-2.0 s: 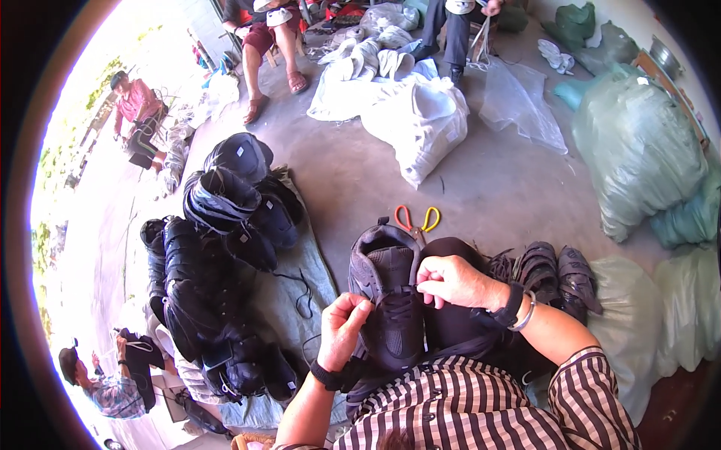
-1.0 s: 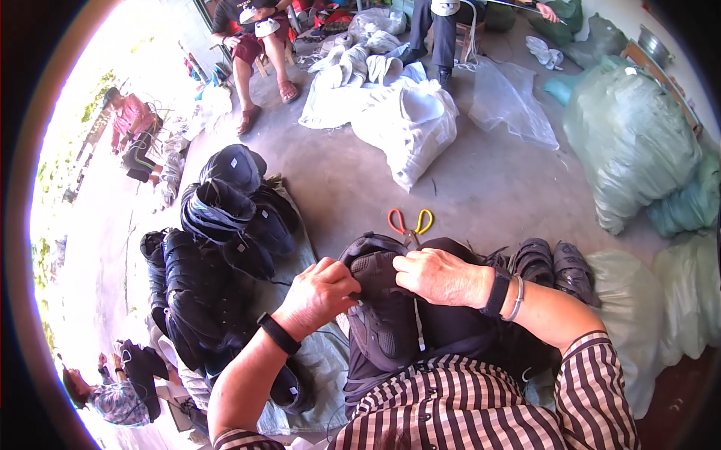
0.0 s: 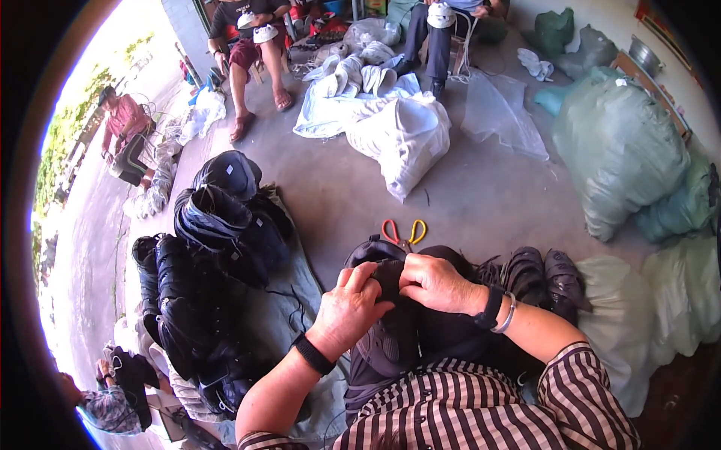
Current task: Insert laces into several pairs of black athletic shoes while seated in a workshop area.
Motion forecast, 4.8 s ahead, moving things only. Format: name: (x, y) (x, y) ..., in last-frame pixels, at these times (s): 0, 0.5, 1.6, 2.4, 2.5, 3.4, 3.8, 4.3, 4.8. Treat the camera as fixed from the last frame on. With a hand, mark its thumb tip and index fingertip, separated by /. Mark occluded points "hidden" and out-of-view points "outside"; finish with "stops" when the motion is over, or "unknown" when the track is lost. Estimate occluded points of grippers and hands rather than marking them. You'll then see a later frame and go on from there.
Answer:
left hand: (379, 304)/(374, 299) (366, 294)/(368, 278) (370, 312)/(365, 305) (370, 298)/(366, 295) (370, 298)/(366, 296) (364, 303)/(368, 297) (379, 312)/(380, 296) (375, 315)/(374, 304) (379, 317)/(380, 309)
right hand: (404, 290)/(406, 287) (403, 296)/(407, 292) (402, 306)/(403, 298) (389, 303)/(394, 301) (387, 304)/(393, 301) (413, 299)/(413, 297) (400, 315)/(396, 293) (432, 301)/(435, 293) (406, 307)/(408, 305)

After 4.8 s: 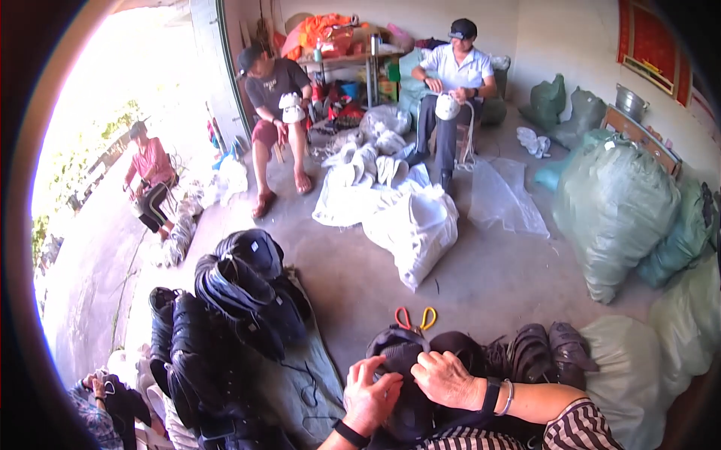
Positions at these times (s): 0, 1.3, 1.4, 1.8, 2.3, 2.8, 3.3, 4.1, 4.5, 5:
black shoelace: hidden (411, 374) (413, 372) (418, 374) (435, 384) (440, 382) (442, 395) (393, 363) (376, 367) (372, 366)
left hand: (396, 386)/(397, 378) (397, 370)/(392, 369) (398, 369)/(390, 369) (398, 371)/(391, 371) (395, 365)/(390, 359) (404, 371)/(414, 364) (415, 378)/(420, 375) (264, 314)/(263, 299) (209, 331)/(209, 325) (220, 342)/(218, 330)
right hand: (421, 378)/(423, 375) (416, 360)/(420, 357) (416, 357)/(421, 355) (425, 366)/(428, 365) (455, 388)/(453, 398) (476, 401)/(474, 397) (483, 409)/(485, 408) (440, 383)/(442, 375) (431, 374)/(429, 369) (427, 372)/(432, 365)

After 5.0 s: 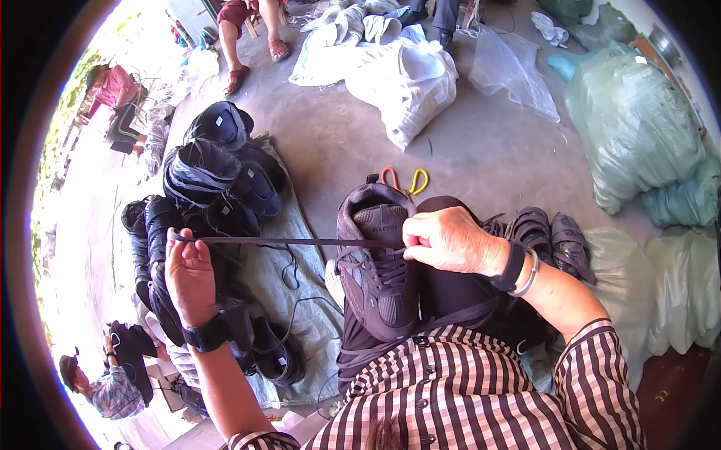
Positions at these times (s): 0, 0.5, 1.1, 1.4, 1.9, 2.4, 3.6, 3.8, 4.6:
black shoelace: (344, 243) (354, 244) (355, 246) (355, 248) (326, 243) (465, 236) (384, 270) (380, 254) (385, 237)
left hand: (177, 241)/(173, 228) (212, 246)/(209, 235) (243, 251)/(239, 239) (238, 252)/(234, 239) (115, 249)/(112, 220) (359, 250)/(369, 205) (379, 302)/(374, 293) (357, 266)/(353, 246) (354, 261)/(350, 247)
right hand: (412, 252)/(418, 243) (410, 260)/(414, 249) (415, 247)/(416, 240) (415, 255)/(430, 256) (407, 229)/(401, 213) (652, 163)/(642, 154) (378, 238)/(369, 236) (378, 246)/(369, 239) (443, 151)/(451, 150)

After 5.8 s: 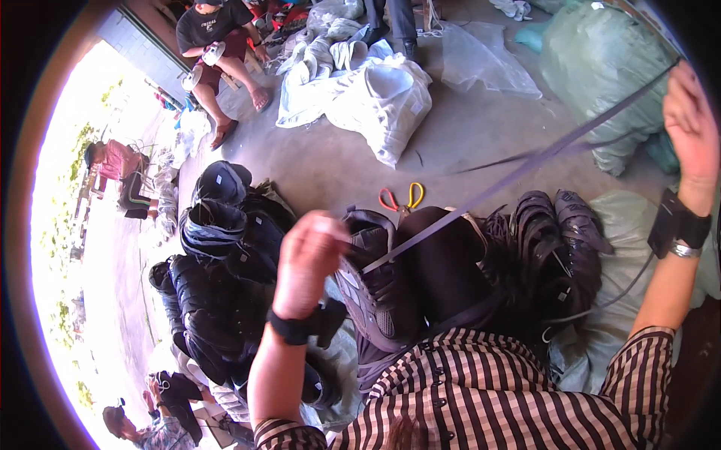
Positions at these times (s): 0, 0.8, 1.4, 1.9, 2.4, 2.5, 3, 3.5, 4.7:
black athletic shoe upper: (375, 279) (375, 279) (378, 280) (376, 283) (377, 286) (367, 273) (354, 254) (376, 289) (375, 283)
black shoelace: hidden (390, 269) (381, 276) (379, 278) hidden hidden hidden (353, 278) (380, 263)
left hand: (331, 229)/(341, 242) (248, 282)/(251, 274) (348, 285)/(355, 291) (351, 278)/(358, 287) (350, 272)/(343, 276) (343, 275)/(336, 270) (355, 285)/(349, 274) (331, 258)/(339, 263) (283, 280)/(296, 273)

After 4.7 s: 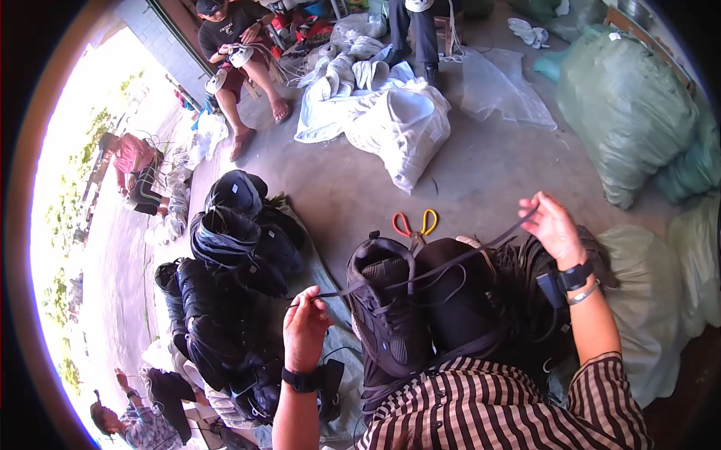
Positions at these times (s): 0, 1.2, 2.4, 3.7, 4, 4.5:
left hand: (298, 295)/(312, 290) (367, 318)/(358, 311) (370, 295)/(368, 297) (362, 297)/(355, 286) (361, 297)/(352, 288) (350, 282)/(357, 275)
right hand: (544, 189)/(538, 196) (430, 283)/(431, 282) (423, 276)/(422, 267) (436, 152)/(436, 154) (386, 254)/(384, 253) (455, 211)/(456, 209)

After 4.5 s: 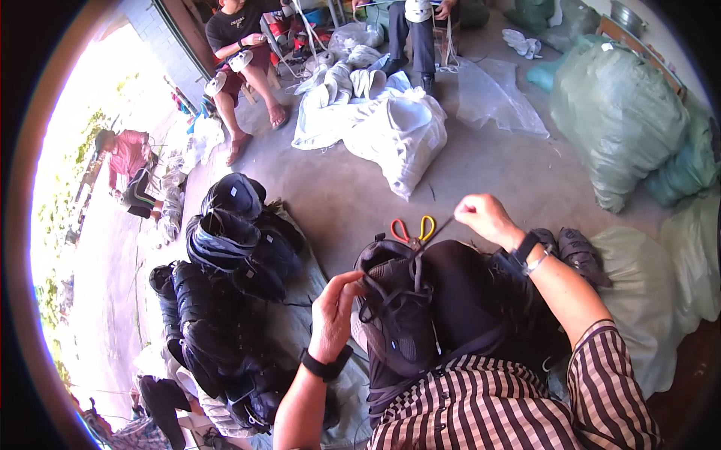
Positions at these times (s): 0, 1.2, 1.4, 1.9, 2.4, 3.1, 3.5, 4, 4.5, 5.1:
black athletic shoe upper: (398, 306) (394, 309) (394, 310) (384, 313) (292, 330) (387, 327) (348, 424) (245, 360) (317, 393) (307, 394)
black shoelace: (400, 295) (400, 303) (401, 310) (380, 315) (254, 324) hidden hidden hidden hidden hidden
black athletic shoe upper: hidden hidden hidden hidden (373, 331) (377, 320) (327, 431) (239, 361) (318, 397) (306, 401)
left hand: (354, 286)/(360, 280) (348, 309)/(360, 318) (348, 322)/(361, 335) (338, 276)/(337, 266) (298, 299)/(309, 282) (322, 271)/(356, 267) outside/(342, 411) (290, 384)/(275, 370) (341, 430)/(338, 421) (336, 426)/(312, 410)
right hand: (454, 216)/(454, 215) (424, 295)/(437, 304) (431, 307)/(443, 315) (411, 319)/(414, 310) (414, 298)/(406, 295) (389, 267)/(377, 273) (394, 428)/(313, 383) (439, 285)/(426, 271) (452, 285)/(444, 278) (451, 286)/(442, 280)

